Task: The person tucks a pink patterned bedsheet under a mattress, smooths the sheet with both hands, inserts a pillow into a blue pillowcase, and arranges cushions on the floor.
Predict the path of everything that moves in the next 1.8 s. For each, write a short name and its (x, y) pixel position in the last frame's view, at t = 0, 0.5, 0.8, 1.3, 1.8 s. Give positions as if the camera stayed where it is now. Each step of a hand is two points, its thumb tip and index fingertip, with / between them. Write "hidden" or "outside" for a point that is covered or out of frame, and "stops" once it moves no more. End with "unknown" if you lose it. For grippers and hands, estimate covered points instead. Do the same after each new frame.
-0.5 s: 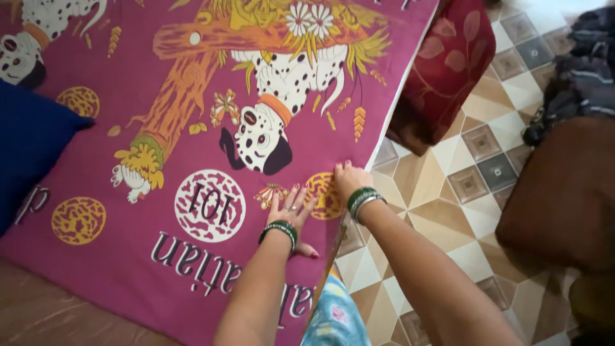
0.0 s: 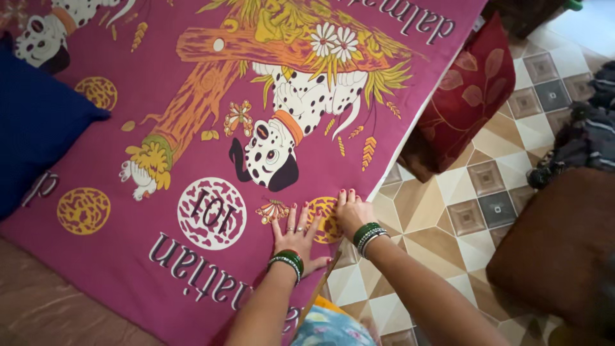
pink Dalmatian-print bedsheet: (227, 147) (231, 156) (237, 158) (239, 164) (239, 170)
left hand: (327, 263)/(316, 213) (341, 242)/(318, 208) (345, 235)/(322, 205) (339, 221)/(325, 206) (345, 229)/(329, 217)
right hand: (342, 209)/(345, 188) (361, 207)/(347, 195) (370, 206)/(353, 194) (360, 201)/(351, 185) (370, 207)/(362, 202)

